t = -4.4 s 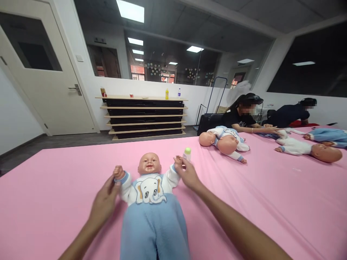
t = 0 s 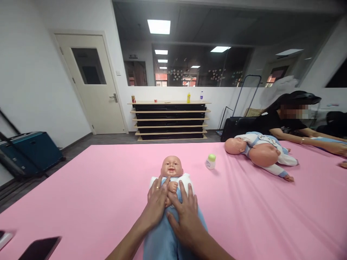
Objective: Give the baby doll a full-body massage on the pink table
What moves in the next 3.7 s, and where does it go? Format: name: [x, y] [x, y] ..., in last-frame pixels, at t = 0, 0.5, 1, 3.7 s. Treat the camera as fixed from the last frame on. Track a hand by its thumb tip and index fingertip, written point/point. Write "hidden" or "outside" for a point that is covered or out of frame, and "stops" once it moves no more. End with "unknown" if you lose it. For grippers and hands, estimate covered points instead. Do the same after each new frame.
right hand: [170, 214]/[167, 192] [221, 183]/[219, 179] [192, 189]/[196, 173] [223, 172]/[221, 180]

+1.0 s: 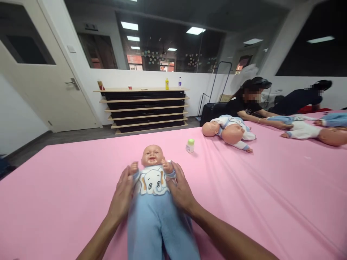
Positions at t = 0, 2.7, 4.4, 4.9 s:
left hand: [124, 180]/[125, 167] [96, 172]/[93, 186] [139, 160]/[136, 167] unknown
right hand: [170, 176]/[173, 159] [197, 154]/[196, 161] [162, 173]/[162, 174] [191, 157]/[192, 163]

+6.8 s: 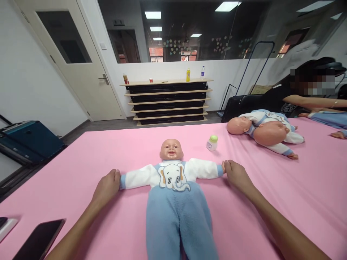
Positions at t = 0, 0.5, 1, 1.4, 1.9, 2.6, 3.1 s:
baby doll in blue and white elephant romper: [175, 196] [175, 197] [175, 196] [174, 197] [175, 196] [176, 198] [174, 205]
left hand: [120, 171]/[118, 180] [171, 159]/[170, 160] [127, 154]/[123, 165] [117, 172]/[116, 181] [116, 178]/[112, 177] outside outside
right hand: [226, 162]/[226, 171] [176, 185]/[174, 186] [224, 157]/[224, 163] [227, 166]/[228, 176] [227, 165]/[226, 174] [223, 165]/[225, 173] [225, 162]/[227, 171]

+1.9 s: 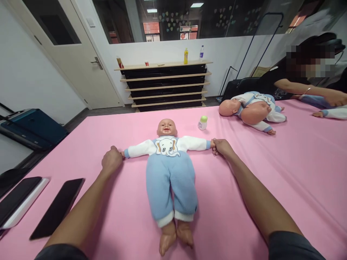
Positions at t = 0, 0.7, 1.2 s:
left hand: [120, 151]/[117, 151] [169, 230]/[165, 208] [131, 228]/[132, 229]

